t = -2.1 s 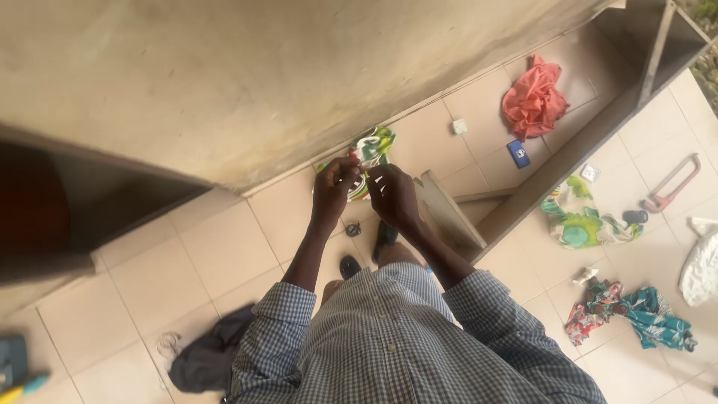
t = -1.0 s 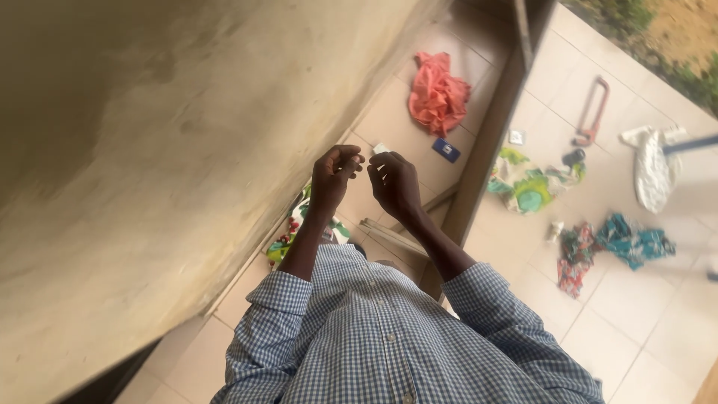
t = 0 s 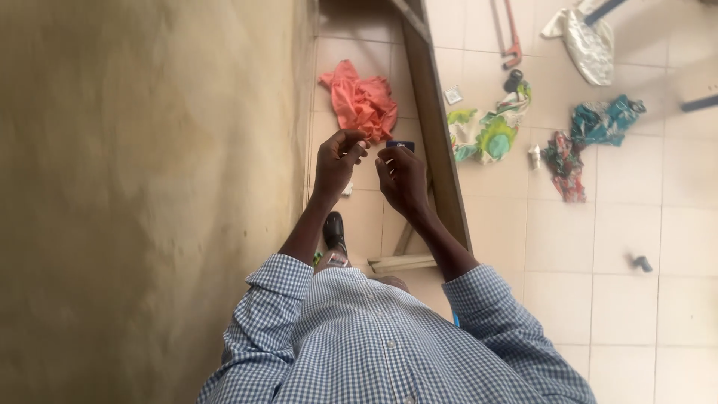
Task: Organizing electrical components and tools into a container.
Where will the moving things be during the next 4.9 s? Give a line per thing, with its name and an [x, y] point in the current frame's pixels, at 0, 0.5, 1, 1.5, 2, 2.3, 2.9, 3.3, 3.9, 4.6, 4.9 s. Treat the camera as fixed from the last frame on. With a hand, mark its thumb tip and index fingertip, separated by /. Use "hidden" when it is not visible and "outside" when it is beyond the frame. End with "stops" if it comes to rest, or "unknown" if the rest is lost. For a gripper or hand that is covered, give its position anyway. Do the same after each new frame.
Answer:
dark blue smartphone with sticker: [401, 147] [401, 147] [401, 147] [401, 147] [401, 147] [401, 147] [396, 148] [405, 139] [450, 144] [532, 176] [573, 203]
left hand: [363, 144]/[366, 136] [373, 112]/[377, 106] [388, 100]/[390, 96] [409, 118]/[411, 113] [392, 144]/[392, 143] [387, 153]/[388, 152] [388, 157]/[388, 156] [398, 150]/[398, 149] [441, 140]/[432, 124] [529, 160]/[528, 164] [577, 182]/[570, 184]
right hand: [378, 161]/[381, 158] [385, 123]/[386, 121] [401, 110]/[404, 107] [416, 122]/[418, 121] [408, 153]/[410, 148] [404, 151]/[411, 140] [402, 154]/[405, 149] [408, 141]/[411, 145] [459, 153]/[457, 154] [560, 189]/[551, 191] [589, 218]/[587, 221]

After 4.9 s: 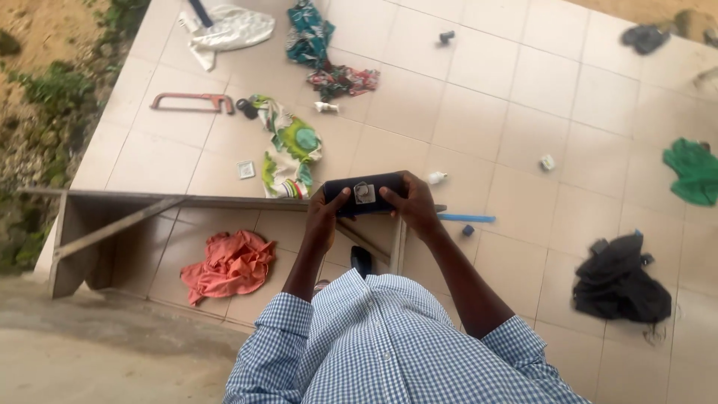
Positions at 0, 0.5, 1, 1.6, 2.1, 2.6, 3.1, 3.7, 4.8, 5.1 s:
dark blue smartphone with sticker: [365, 194] [374, 221] [380, 258] [450, 280] [539, 294] [607, 297] [672, 222] [699, 166] outside outside
left hand: [346, 189]/[348, 189] [355, 209]/[359, 212] [362, 246]/[367, 249] [439, 271]/[442, 268] [536, 283]/[539, 272] [607, 282]/[601, 281] [675, 205]/[665, 208] [702, 148]/[691, 152] outside outside
right hand: [382, 188]/[385, 183] [392, 226]/[400, 215] [406, 263]/[407, 253] [476, 289]/[474, 280] [564, 304]/[562, 294] [634, 315]/[630, 307] [698, 238]/[693, 234] outside/[717, 176] outside outside

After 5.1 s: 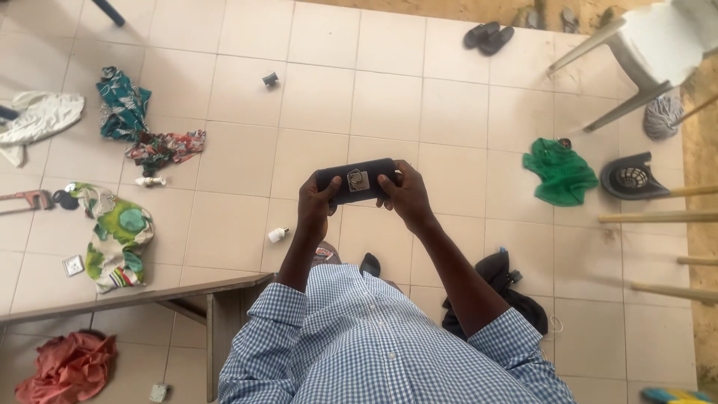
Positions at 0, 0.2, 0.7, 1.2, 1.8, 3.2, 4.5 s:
dark blue smartphone with sticker: [357, 182] [342, 169] [287, 111] [197, 59] [140, 40] outside outside
left hand: [338, 176]/[338, 178] [322, 166]/[322, 168] [268, 109]/[271, 113] [177, 57]/[182, 63] [118, 45]/[122, 49] outside outside
right hand: [380, 176]/[381, 169] [364, 161]/[364, 154] [306, 99]/[308, 96] [213, 45]/[217, 39] [151, 21]/[157, 18] outside outside

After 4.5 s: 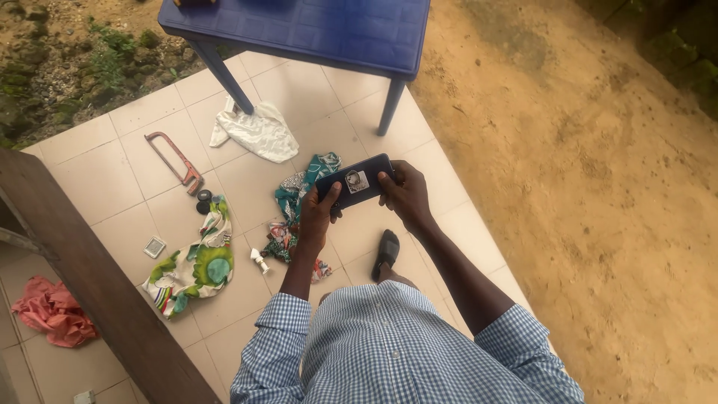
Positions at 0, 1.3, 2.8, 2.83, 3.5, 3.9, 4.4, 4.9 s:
dark blue smartphone with sticker: [356, 182] [344, 8] outside outside outside outside outside outside
left hand: [338, 184]/[340, 187] [308, 20]/[328, 33] outside outside outside outside outside outside
right hand: [381, 173]/[379, 169] [372, 6]/[369, 7] outside outside outside outside outside outside

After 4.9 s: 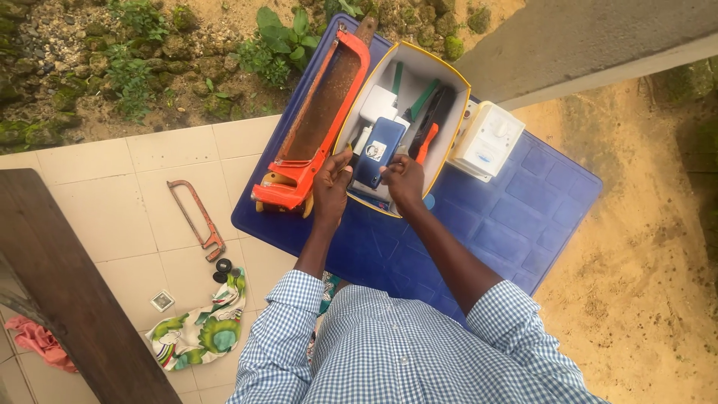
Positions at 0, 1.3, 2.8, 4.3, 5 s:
dark blue smartphone with sticker: [378, 151] [349, 130] [342, 145] [342, 145] hidden
left hand: [351, 168]/[350, 152] [343, 154]/[343, 141] [375, 216]/[374, 198] outside outside
right hand: [380, 168]/[384, 160] [343, 157]/[346, 152] [381, 217]/[380, 213] outside outside

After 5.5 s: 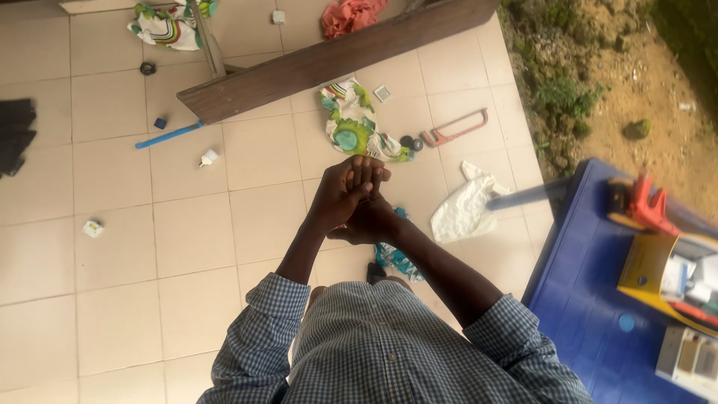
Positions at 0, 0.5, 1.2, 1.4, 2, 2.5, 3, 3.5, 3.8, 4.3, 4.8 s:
left hand: [368, 186]/[379, 167] [337, 166]/[332, 167] [137, 163]/[140, 168] [101, 160]/[108, 166] [140, 74]/[145, 73] outside outside outside outside outside outside
right hand: [331, 238]/[331, 210] [311, 234]/[299, 183] [181, 231]/[166, 197] [158, 230]/[140, 194] [164, 142]/[153, 102] [211, 44]/[200, 7] [166, 33]/outside [21, 66]/outside outside outside outside

